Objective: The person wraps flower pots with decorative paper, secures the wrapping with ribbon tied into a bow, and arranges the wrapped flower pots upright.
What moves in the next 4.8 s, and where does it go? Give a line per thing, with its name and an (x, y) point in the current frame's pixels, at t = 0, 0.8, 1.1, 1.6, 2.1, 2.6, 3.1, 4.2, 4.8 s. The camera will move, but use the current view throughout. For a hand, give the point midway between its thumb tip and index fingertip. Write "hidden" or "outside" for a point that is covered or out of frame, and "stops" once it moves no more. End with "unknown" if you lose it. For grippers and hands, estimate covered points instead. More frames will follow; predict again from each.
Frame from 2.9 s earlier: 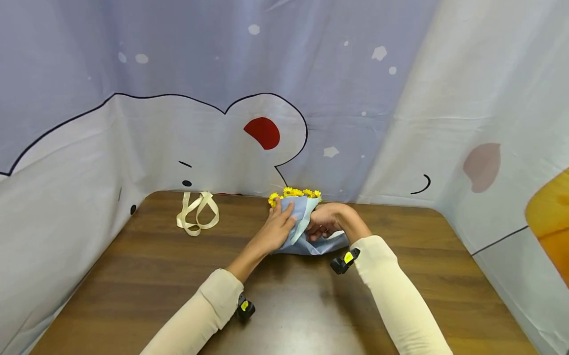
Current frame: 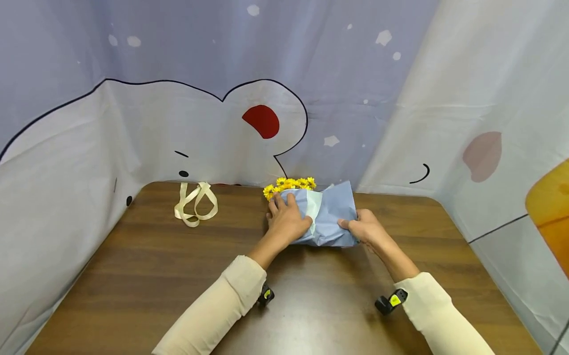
blue wrapping paper: (317, 217) (308, 215) (307, 216) (305, 215) (300, 217) (301, 216) (300, 215) (293, 215) (293, 213)
right hand: (340, 220) (328, 211) (326, 211) (321, 212) (314, 210) (312, 212) (307, 201) (294, 227) (298, 223)

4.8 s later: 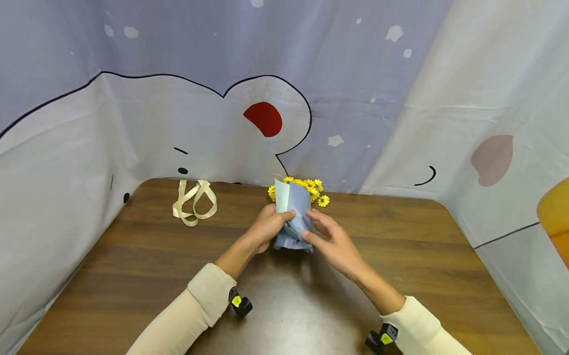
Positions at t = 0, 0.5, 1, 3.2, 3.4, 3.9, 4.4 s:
left hand: (295, 211) (295, 211) (294, 211) (284, 209) (283, 229) (279, 223) unknown
right hand: (300, 226) (304, 245) (303, 218) (286, 210) stops

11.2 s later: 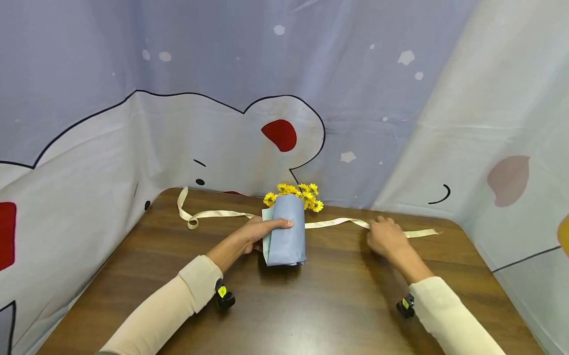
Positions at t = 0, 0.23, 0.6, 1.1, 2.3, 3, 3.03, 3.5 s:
blue wrapping paper: (285, 231) (287, 228) (291, 224) (291, 227) (303, 227) stops
yellow flowers: (297, 193) (297, 194) (300, 191) (299, 195) (310, 196) stops
cream ribbon: (313, 225) (315, 225) (317, 230) (320, 233) (343, 229) (270, 222) stops
left hand: (286, 225) (288, 224) (292, 219) (291, 221) (270, 215) (179, 191) (182, 185) (320, 169)
right hand: (369, 229) (327, 231) (323, 239) (334, 241) (300, 230) (297, 231) stops

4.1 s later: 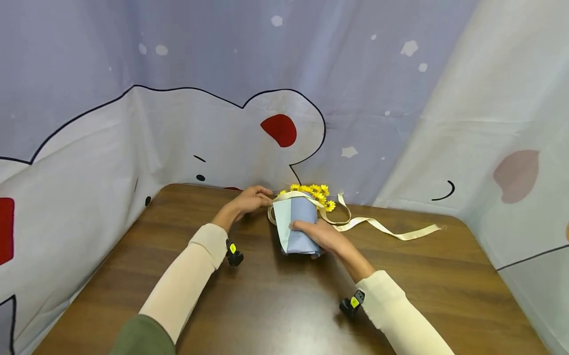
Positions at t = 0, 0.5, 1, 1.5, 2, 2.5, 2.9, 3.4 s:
cream ribbon: (298, 195) (298, 200) (301, 207) (301, 205) (301, 205) (301, 204) (302, 204) (301, 216)
left hand: (273, 197) (284, 206) (276, 212) (284, 233) (293, 223) (290, 224) (285, 220) (286, 221)

